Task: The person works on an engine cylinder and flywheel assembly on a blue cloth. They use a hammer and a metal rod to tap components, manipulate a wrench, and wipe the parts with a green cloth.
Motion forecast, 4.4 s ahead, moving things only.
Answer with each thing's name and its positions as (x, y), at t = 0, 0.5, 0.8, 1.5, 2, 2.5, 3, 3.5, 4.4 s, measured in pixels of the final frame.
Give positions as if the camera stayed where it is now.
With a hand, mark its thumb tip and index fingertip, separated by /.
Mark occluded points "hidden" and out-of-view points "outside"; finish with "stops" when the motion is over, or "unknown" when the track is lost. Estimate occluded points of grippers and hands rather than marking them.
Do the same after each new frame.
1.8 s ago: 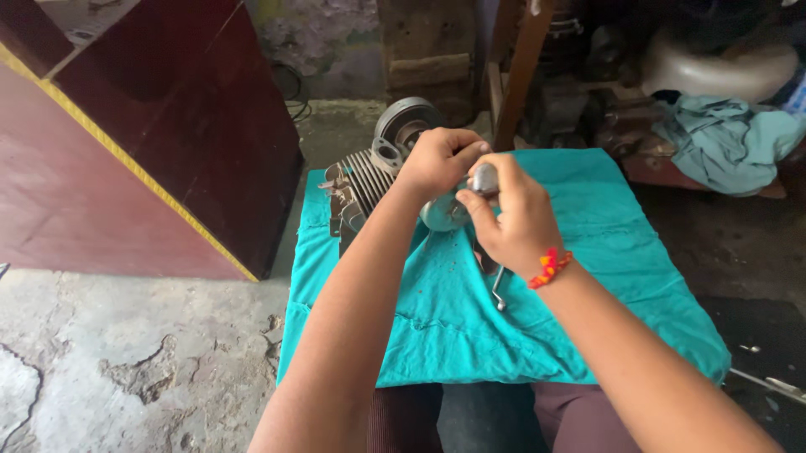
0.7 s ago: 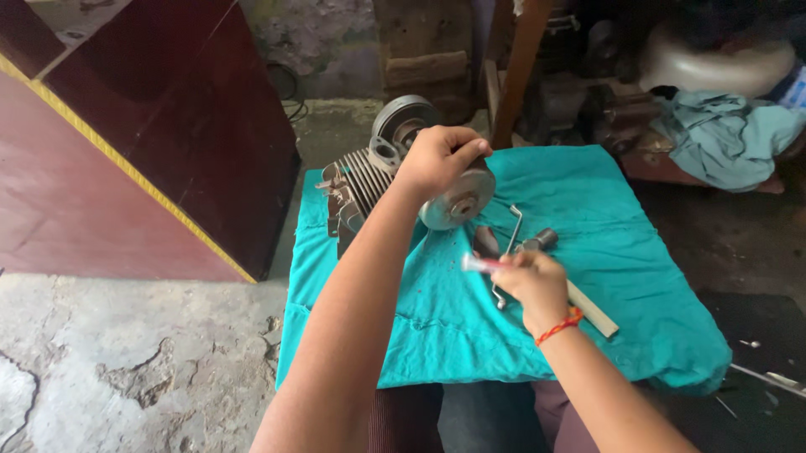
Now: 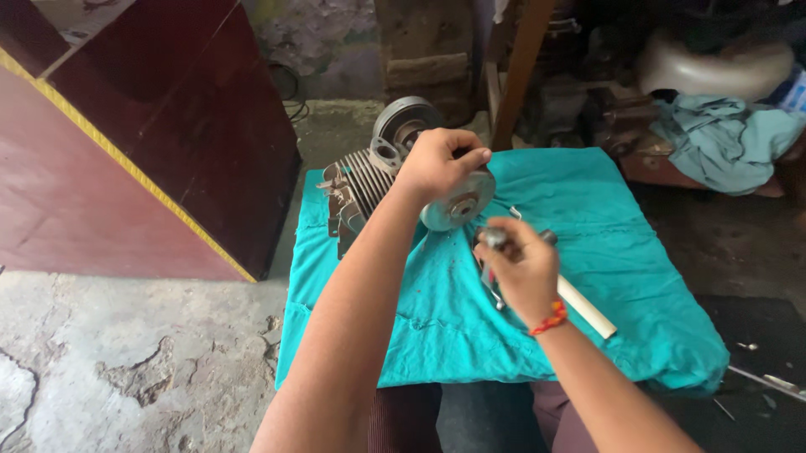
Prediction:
red metal chisel: (496, 245) (519, 192) (478, 179) (464, 184) (474, 191) (524, 172) (496, 154) (509, 156) (495, 159)
wooden-handled hammer: (570, 294) (570, 294) (570, 294) (570, 294) (570, 294) (570, 294) (570, 294) (570, 277) (561, 278)
left hand: (488, 156)/(480, 157) (489, 153)/(481, 155) (486, 150)/(479, 152) (485, 148)/(478, 152) (489, 149)/(483, 152) (488, 177)/(500, 161) (521, 158)/(530, 132) (536, 157)/(524, 152) (516, 160)/(500, 161)
right hand: (478, 251)/(486, 230) (505, 194)/(513, 188) (458, 188)/(477, 178) (452, 199)/(468, 183) (457, 204)/(475, 190) (515, 169)/(538, 152) (550, 201)/(562, 170) (542, 273)/(551, 261) (540, 274)/(550, 260)

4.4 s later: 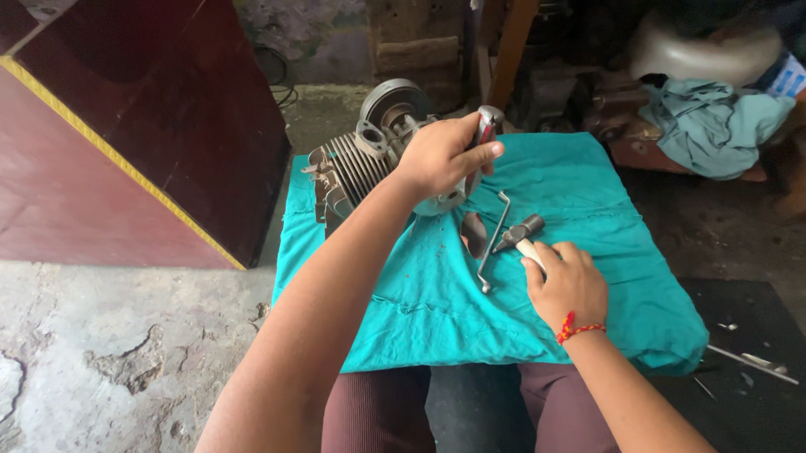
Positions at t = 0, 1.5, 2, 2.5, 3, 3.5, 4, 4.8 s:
red metal chisel: (480, 145) (459, 167) (459, 162) stops
wooden-handled hammer: (542, 264) (540, 262) (630, 138) (598, 181) (633, 128) (551, 185) (607, 135) (553, 156)
left hand: (500, 146)/(485, 146) (468, 200)/(466, 175) (470, 195)/(471, 165) (469, 198)/(466, 172) (469, 189)/(466, 161) (465, 189)/(458, 162) stops
right hand: (527, 261)/(536, 248) (528, 262)/(541, 253) (669, 135)/(601, 167) (607, 162)/(574, 186) (675, 109)/(614, 138) (570, 169)/(540, 196) (637, 128)/(589, 148) (568, 141)/(545, 169)

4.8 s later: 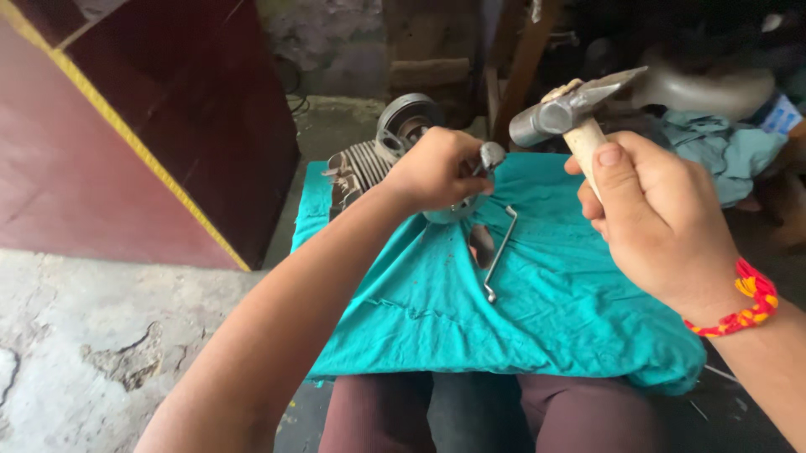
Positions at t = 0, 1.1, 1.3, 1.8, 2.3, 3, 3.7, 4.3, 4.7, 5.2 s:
engine cylinder and flywheel assembly: (390, 159) (390, 159) (390, 159) (390, 159) (390, 159) (419, 155) (428, 157) (424, 170) (431, 161) (428, 161)
red metal chisel: (482, 165) (482, 158) (471, 183) (471, 226) (413, 249) stops
wooden-handled hammer: (592, 157) (671, 99) (531, 179) (594, 256) (605, 273) stops
left hand: (485, 190)/(481, 168) (485, 184)/(480, 167) (478, 203)/(474, 180) (458, 251)/(459, 238) (454, 125)/(443, 102) (446, 145)/(406, 91) (431, 154)/(410, 86) (418, 134)/(389, 96) (419, 136)/(407, 107) (419, 136)/(405, 105)
right hand: (600, 147)/(573, 174) (694, 109)/(645, 134) (531, 175)/(541, 191) (584, 262)/(595, 261) (457, 201)/(475, 217) (457, 198)/(479, 217) (455, 209)/(482, 216) (466, 257)/(468, 250) (476, 222)/(470, 231) (459, 208)/(464, 227)

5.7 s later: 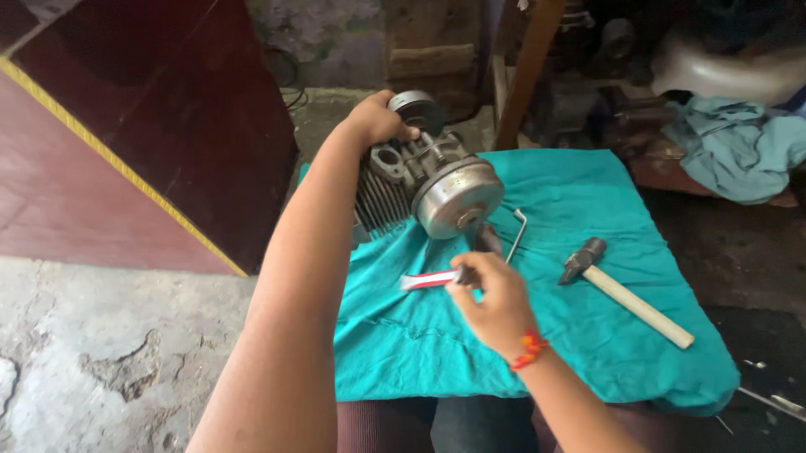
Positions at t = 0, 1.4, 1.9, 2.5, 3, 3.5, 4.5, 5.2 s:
engine cylinder and flywheel assembly: (416, 175) (415, 172) (416, 172) (420, 174) (416, 176) (422, 174) (422, 189) (422, 191)
red metal chisel: (436, 278) (514, 197) (495, 196) (503, 212) (467, 228) (482, 226) (499, 203) (470, 249)
left hand: (414, 135)/(400, 104) (414, 138)/(401, 109) (415, 137)/(401, 109) (415, 138)/(399, 108) (418, 132)/(403, 101) (417, 140)/(401, 110) (464, 183)/(448, 134) (460, 187)/(446, 133)
right hand: (453, 279)/(456, 259) (505, 211)/(518, 182) (486, 202)/(493, 184) (498, 219)/(510, 199) (467, 233)/(463, 214) (485, 230)/(476, 210) (493, 208)/(516, 162) (481, 241)/(464, 231)

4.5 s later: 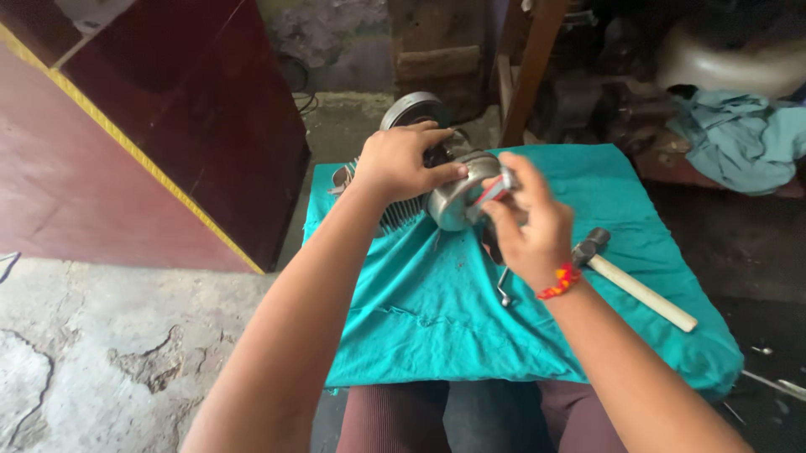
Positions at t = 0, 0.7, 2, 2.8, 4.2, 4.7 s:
red metal chisel: (492, 191) (466, 230) (491, 208) (507, 239) (547, 268) (551, 272)
right hand: (488, 199)/(507, 155) (477, 226)/(461, 216) (491, 215)/(503, 190) (503, 250)/(526, 219) (539, 283)/(540, 278) (543, 292)/(544, 283)

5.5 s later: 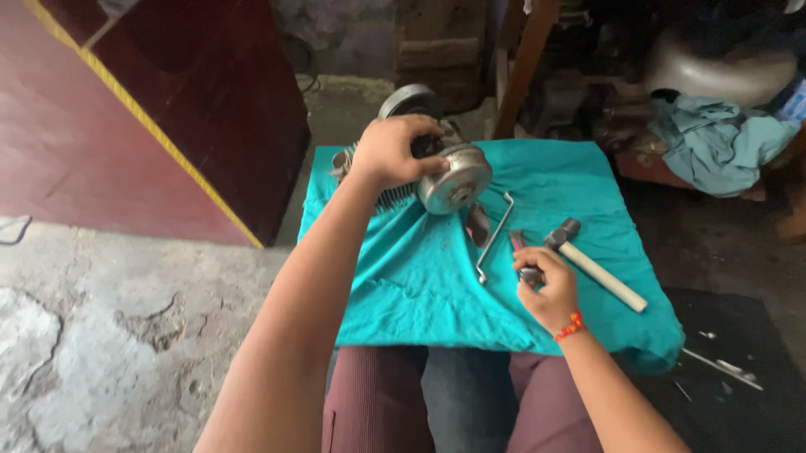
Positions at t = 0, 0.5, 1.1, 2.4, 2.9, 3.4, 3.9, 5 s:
engine cylinder and flywheel assembly: (418, 165) (421, 164) (395, 154) stops
red metal chisel: (523, 255) (528, 231) (478, 154) (471, 144) (481, 160) (472, 160) stops
wooden-handled hammer: (593, 269) (593, 269) (593, 269) (584, 261) (582, 261) (574, 204) (561, 132) (542, 114)
left hand: (443, 169)/(438, 136) (445, 168)/(441, 135) (480, 187)/(479, 160) (483, 175)/(483, 163) (479, 194)/(472, 166) (478, 188)/(464, 166) stops
right hand: (523, 279)/(518, 267) (530, 227)/(536, 208) (460, 158)/(482, 135) (565, 268)/(584, 255) (565, 267)/(582, 256) (585, 197)/(567, 212) (577, 119)/(560, 132) (545, 117)/(542, 138)

